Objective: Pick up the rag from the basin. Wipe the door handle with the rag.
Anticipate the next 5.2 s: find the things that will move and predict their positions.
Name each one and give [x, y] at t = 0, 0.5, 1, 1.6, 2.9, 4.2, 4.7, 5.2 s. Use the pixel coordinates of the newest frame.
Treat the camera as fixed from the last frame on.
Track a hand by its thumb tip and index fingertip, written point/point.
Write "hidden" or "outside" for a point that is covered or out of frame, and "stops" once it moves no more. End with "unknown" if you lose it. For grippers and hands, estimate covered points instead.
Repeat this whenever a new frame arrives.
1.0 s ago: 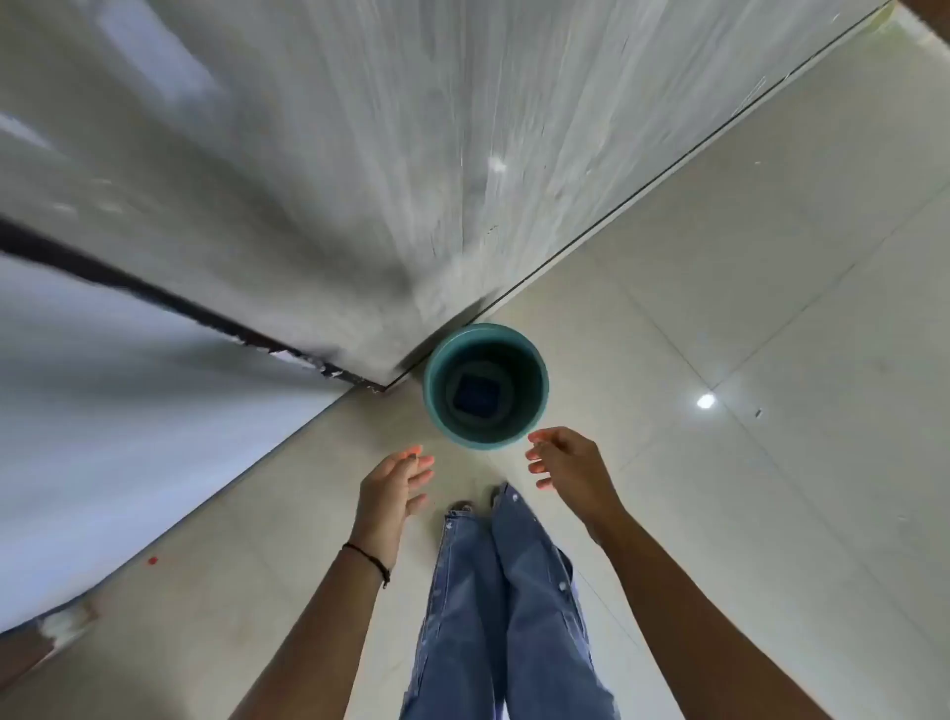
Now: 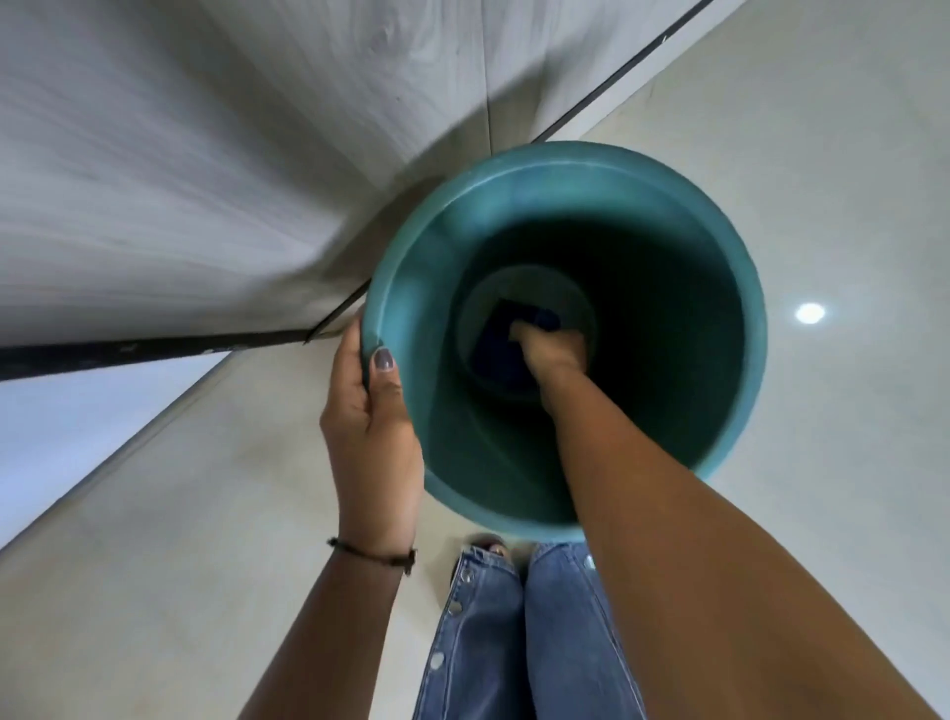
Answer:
dark blue rag: [509, 346] [699, 636] hidden hidden hidden hidden hidden hidden
left hand: [378, 352]/[364, 304] outside/[441, 587] unknown

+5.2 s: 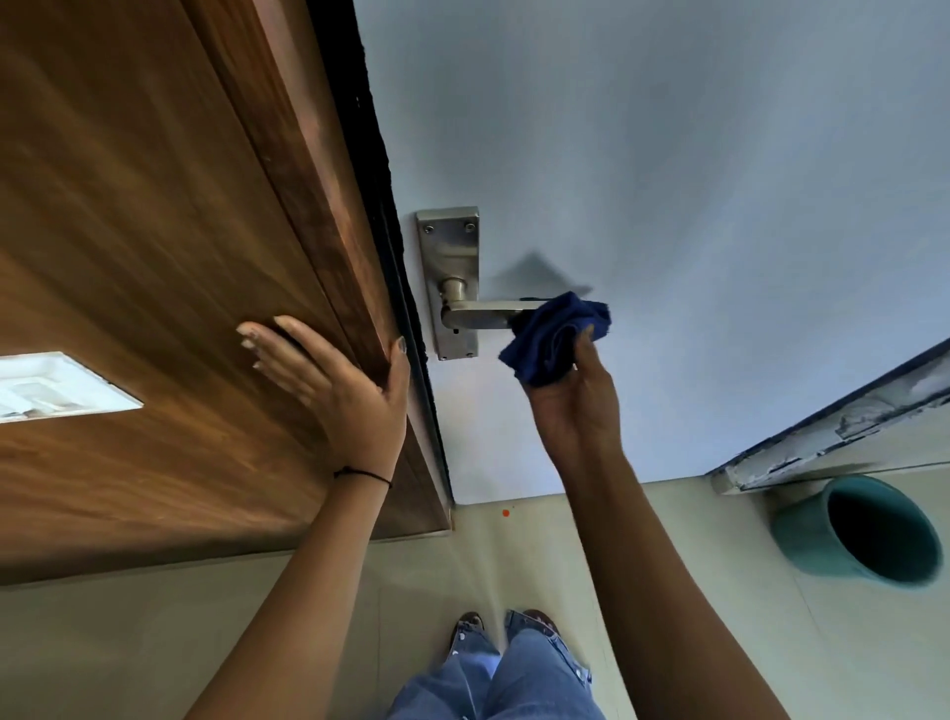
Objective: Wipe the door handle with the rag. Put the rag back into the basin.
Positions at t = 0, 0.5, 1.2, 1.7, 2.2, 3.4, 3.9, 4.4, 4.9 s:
dark blue rag: [552, 338] [430, 342] [505, 343] [465, 297] [464, 314] [917, 453] outside outside [892, 519]
left hand: [396, 328]/[274, 323] [361, 353]/[287, 317] [384, 355]/[290, 315] [386, 357]/[296, 315] [388, 357]/[297, 317] [806, 386]/[795, 315] outside outside [880, 502]/[882, 509]
right hand: [579, 312]/[551, 312] [454, 333]/[434, 314] [522, 332]/[514, 305] [488, 313]/[479, 278] [478, 316]/[456, 284] outside/[914, 412] outside outside [912, 537]/[903, 536]

